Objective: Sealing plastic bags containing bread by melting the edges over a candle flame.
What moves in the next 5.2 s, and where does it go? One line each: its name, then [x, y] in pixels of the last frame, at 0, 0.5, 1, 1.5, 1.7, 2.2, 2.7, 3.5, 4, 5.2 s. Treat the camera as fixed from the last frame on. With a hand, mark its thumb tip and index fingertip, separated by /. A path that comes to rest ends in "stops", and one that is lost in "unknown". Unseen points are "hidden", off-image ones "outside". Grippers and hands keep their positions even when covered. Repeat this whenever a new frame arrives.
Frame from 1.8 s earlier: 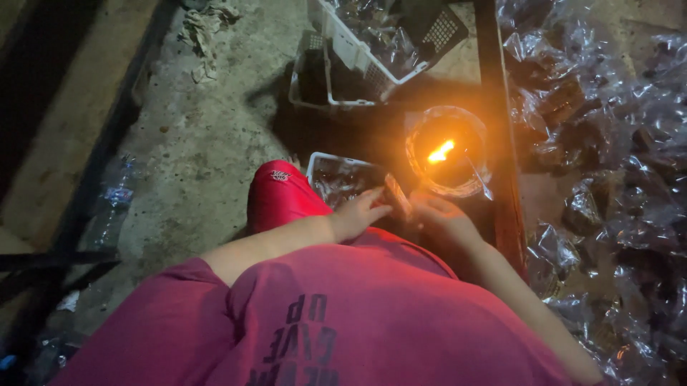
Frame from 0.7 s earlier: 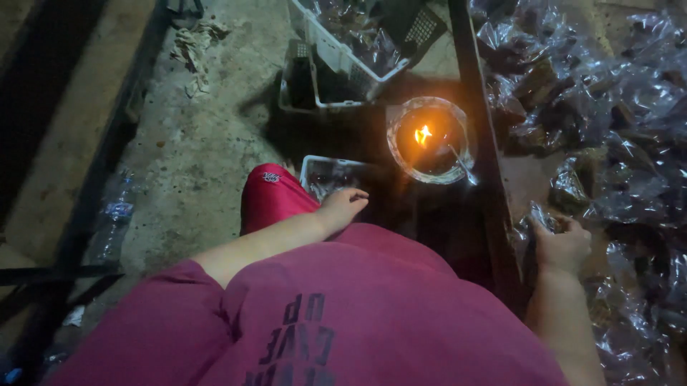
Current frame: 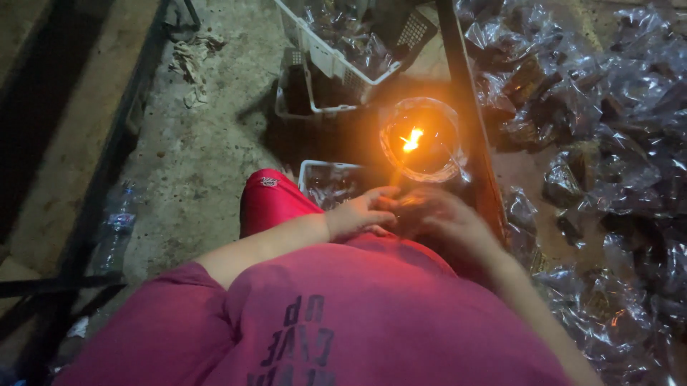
bread in clear plastic bag: [410, 212] [385, 208] [395, 212] [386, 210] [386, 199] [408, 179] [380, 196] hidden hidden hidden
bread in clear plastic bag: [521, 218] [521, 218] [521, 218] [521, 218] [521, 218] [521, 218] [521, 218] [525, 212] [467, 185] [383, 200]
left hand: [396, 217]/[395, 191] [382, 204]/[388, 188] [388, 210]/[387, 204] [383, 214]/[388, 190] [388, 223]/[386, 210] [385, 217]/[382, 202] [375, 210]/[378, 211] [373, 202]/[370, 191] [387, 216]/[388, 187] [383, 211]/[379, 197]
right hand: [429, 204]/[440, 187] [394, 222]/[400, 209] [413, 203]/[428, 176] [403, 204]/[404, 212] [412, 189]/[416, 184] [411, 162]/[411, 164] [395, 183]/[395, 187] [511, 203]/[522, 205] [473, 195]/[485, 173] [396, 203]/[409, 173]

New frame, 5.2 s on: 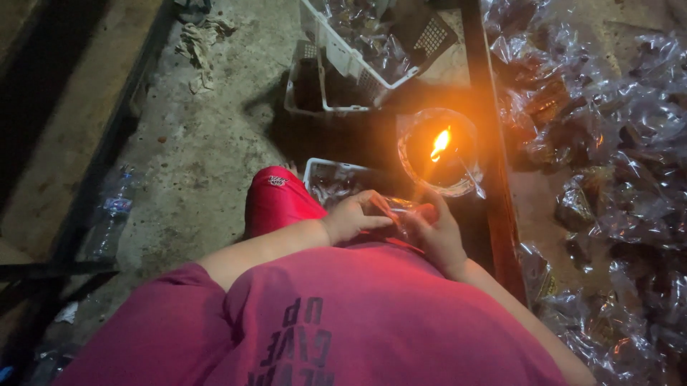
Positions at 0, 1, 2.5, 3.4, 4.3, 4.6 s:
bread in clear plastic bag: [396, 212] [393, 207] [397, 217] [430, 194] [349, 201] hidden
left hand: [395, 223]/[391, 208] [385, 212]/[378, 189] [399, 234]/[404, 213] [386, 211]/[391, 209] [339, 211]/[336, 196] [309, 222]/[300, 196]
right hand: [408, 215]/[423, 186] [412, 214]/[408, 207] [399, 206]/[394, 213] [431, 177]/[431, 185] [467, 214]/[466, 209] [608, 221]/[640, 201]

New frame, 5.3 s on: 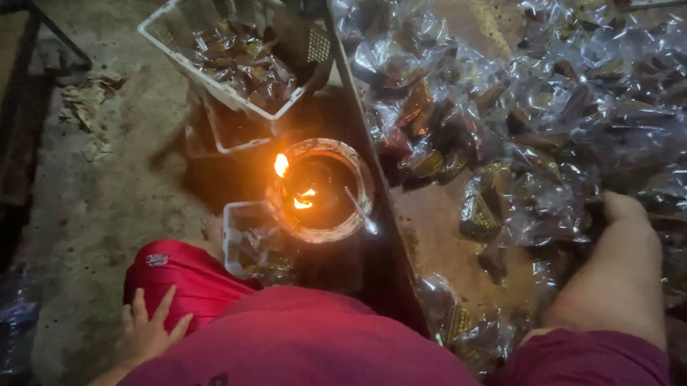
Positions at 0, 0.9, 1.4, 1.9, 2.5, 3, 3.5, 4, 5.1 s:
bread in clear plastic bag: hidden hidden hidden hidden hidden [498, 201] [494, 205] [418, 218] [183, 297]
left hand: [191, 314]/[172, 287] [183, 315]/[165, 287] [177, 317]/[161, 288] [171, 324]/[154, 295] [173, 321]/[157, 292] [175, 318]/[159, 289] [188, 309]/[169, 281] [287, 295]/[284, 226] [192, 298]/[179, 288]
right hand: [604, 194]/[614, 204] [502, 209]/[511, 219] [485, 215]/[501, 222] [479, 231]/[491, 225] [476, 229]/[491, 223] [476, 231]/[494, 224] [502, 236]/[499, 202] [408, 242]/[411, 228] [411, 270]/[422, 234]

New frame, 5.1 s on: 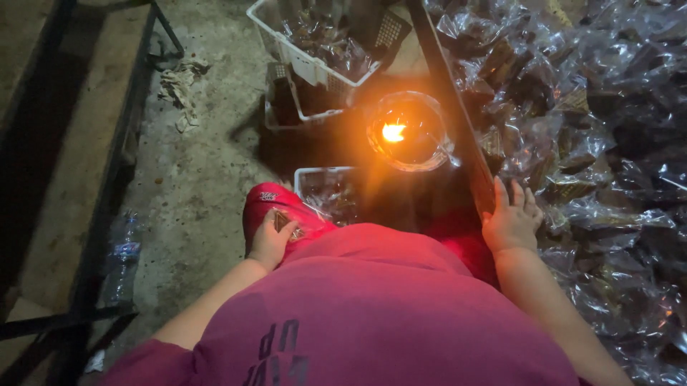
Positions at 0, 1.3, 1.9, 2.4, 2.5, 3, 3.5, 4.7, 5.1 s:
bread in clear plastic bag: [288, 225] [299, 218] [308, 215] [331, 206] [338, 202] [402, 188] [399, 203] [386, 212] hidden
left hand: [298, 223]/[285, 217] [310, 216]/[295, 209] [313, 217]/[307, 204] [323, 216]/[324, 203] [340, 210]/[342, 198] [401, 187]/[394, 187] [419, 221]/[408, 193] [398, 200]/[391, 196] [385, 199]/[375, 194]
right hand: [486, 214]/[498, 181] [482, 220]/[494, 187] [479, 213]/[494, 191] [495, 151]/[493, 149] [480, 159]/[479, 156] [421, 172]/[421, 153] [417, 175]/[414, 183] [424, 173]/[424, 176] [480, 158]/[491, 147]

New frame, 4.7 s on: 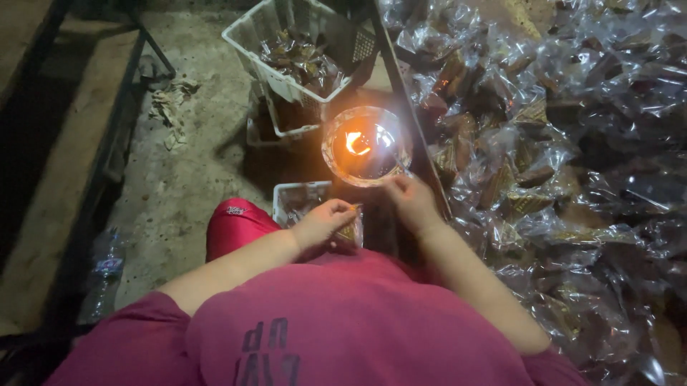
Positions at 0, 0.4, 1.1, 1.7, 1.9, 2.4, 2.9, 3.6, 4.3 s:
bread in clear plastic bag: [459, 153] [459, 153] [462, 150] [459, 152] [407, 180] [357, 195] [360, 203] [365, 193] [369, 208]
left hand: [356, 213]/[353, 208] [343, 212]/[338, 206] [340, 213]/[339, 206] [341, 211]/[341, 203] [347, 209]/[336, 182] [350, 206]/[341, 180] [357, 208]/[349, 203] [378, 223]/[364, 210] [372, 212]/[369, 211]
right hand: [383, 184]/[385, 188] [443, 169]/[456, 157] [440, 162]/[446, 159] [456, 158]/[456, 164] [392, 184]/[396, 179] [376, 186]/[380, 175] [368, 188]/[370, 176] [396, 166]/[395, 171] [366, 187]/[365, 187]

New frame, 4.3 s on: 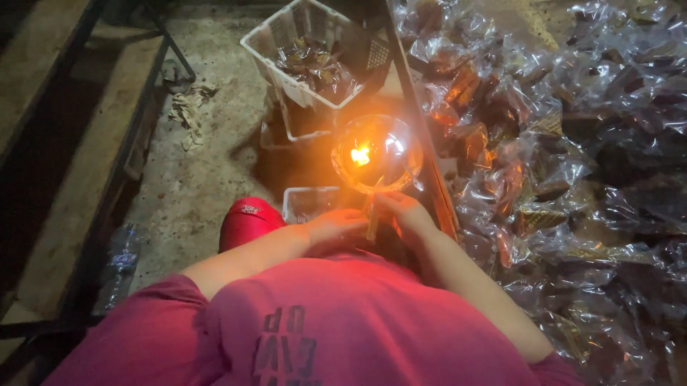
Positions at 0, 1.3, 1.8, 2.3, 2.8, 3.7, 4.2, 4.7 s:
bread in clear plastic bag: hidden [356, 219] [357, 219] [366, 213] [357, 213] [364, 213] [357, 190] [356, 208]
left hand: [377, 220]/[374, 218] [354, 205]/[362, 193] [349, 221]/[330, 183] [350, 207]/[348, 205] [345, 203]/[340, 203] [367, 229]/[364, 220] [359, 190]/[361, 201] [363, 224]/[355, 198]
right hand: [372, 194]/[372, 195] [380, 213]/[378, 185] [365, 213]/[379, 176] [387, 205]/[394, 166] [370, 210]/[378, 212] [425, 176]/[420, 176] [421, 174]/[412, 176] [367, 204]/[371, 210]

